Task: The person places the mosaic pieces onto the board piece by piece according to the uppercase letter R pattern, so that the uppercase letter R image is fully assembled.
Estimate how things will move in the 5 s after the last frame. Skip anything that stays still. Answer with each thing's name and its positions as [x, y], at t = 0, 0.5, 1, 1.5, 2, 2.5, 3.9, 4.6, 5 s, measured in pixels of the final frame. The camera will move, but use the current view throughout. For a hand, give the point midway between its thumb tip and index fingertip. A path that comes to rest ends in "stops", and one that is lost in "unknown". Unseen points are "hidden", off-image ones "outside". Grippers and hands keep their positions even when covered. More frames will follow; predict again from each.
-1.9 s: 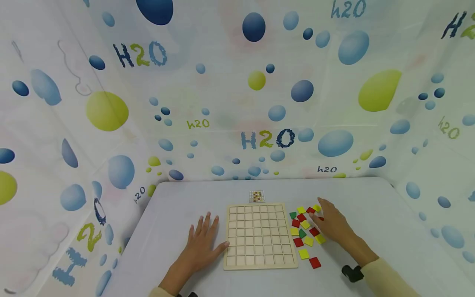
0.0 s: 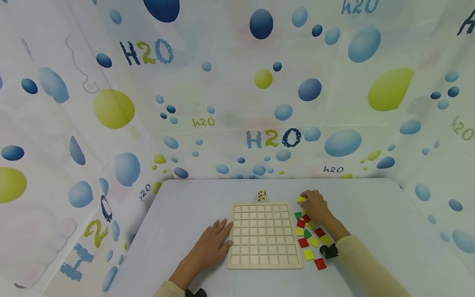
yellow square tile: [301, 199] [270, 208] [255, 214] stops
red square tile: [315, 211] [315, 211] [315, 211] [315, 211] [315, 211] [315, 211] [314, 204] [280, 204] [266, 210]
right hand: [294, 199] [264, 208] [249, 215] [247, 216] [256, 213] [303, 206] [307, 206] [273, 205] [258, 211]

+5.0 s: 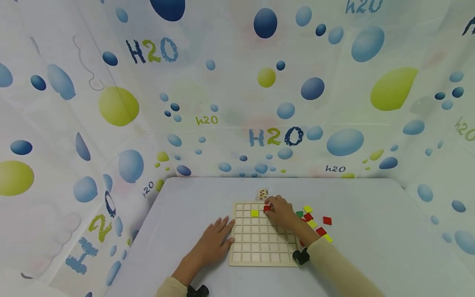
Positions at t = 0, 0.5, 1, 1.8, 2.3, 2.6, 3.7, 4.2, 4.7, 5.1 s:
yellow square tile: [308, 209] [308, 209] [308, 209] [307, 202] [306, 201] [304, 200] [271, 210] stops
right hand: [259, 209] [256, 213] [263, 209] [301, 204] [299, 203] [296, 201] [265, 212] [264, 213] [265, 211] [270, 208]

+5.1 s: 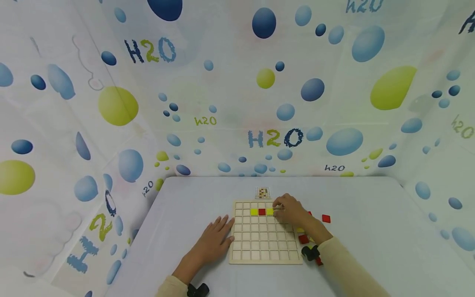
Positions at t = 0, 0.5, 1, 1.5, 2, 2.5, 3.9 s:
green quarter-circle tile: [299, 211] [299, 210] [298, 207] [297, 207] [297, 206] [285, 209] [278, 212]
right hand: [268, 210] [292, 211] [290, 209] [290, 208] [290, 208] [277, 208] [286, 209]

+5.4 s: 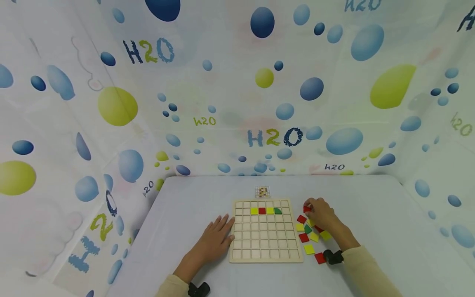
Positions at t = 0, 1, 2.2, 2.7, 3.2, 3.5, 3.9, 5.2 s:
red square tile: [307, 209] [276, 208] [254, 218] stops
red square tile: [301, 219] [301, 219] [301, 219] [301, 219] [301, 219] [301, 219] [303, 213] [279, 216]
right hand: [299, 210] [268, 209] [247, 220] [265, 215] [296, 218] [294, 218] [296, 214] [272, 217]

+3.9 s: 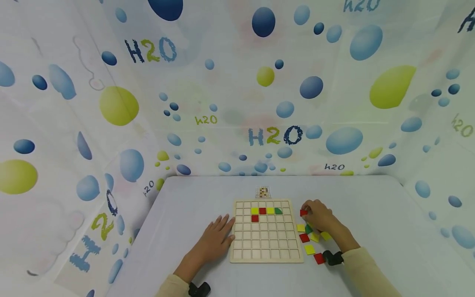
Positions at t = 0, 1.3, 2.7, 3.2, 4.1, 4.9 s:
red square tile: [304, 213] [280, 215] stops
yellow square tile: [301, 228] [301, 228] [301, 228] [299, 219] [294, 206] [258, 222]
right hand: [297, 214] [273, 217] [302, 221] [291, 221] [285, 208] [251, 224]

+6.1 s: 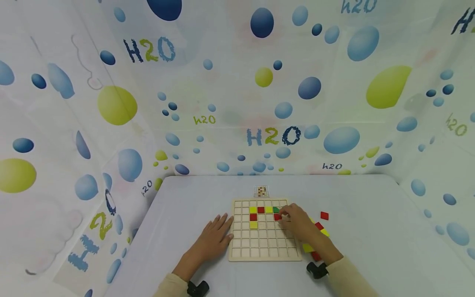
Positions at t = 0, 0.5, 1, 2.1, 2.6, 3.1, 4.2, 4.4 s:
red square tile: [324, 215] [324, 214] [322, 213] [279, 213] [263, 223] stops
right hand: [273, 218] [317, 212] [316, 215] [271, 214] [255, 225] [254, 227] [299, 218] [299, 216]

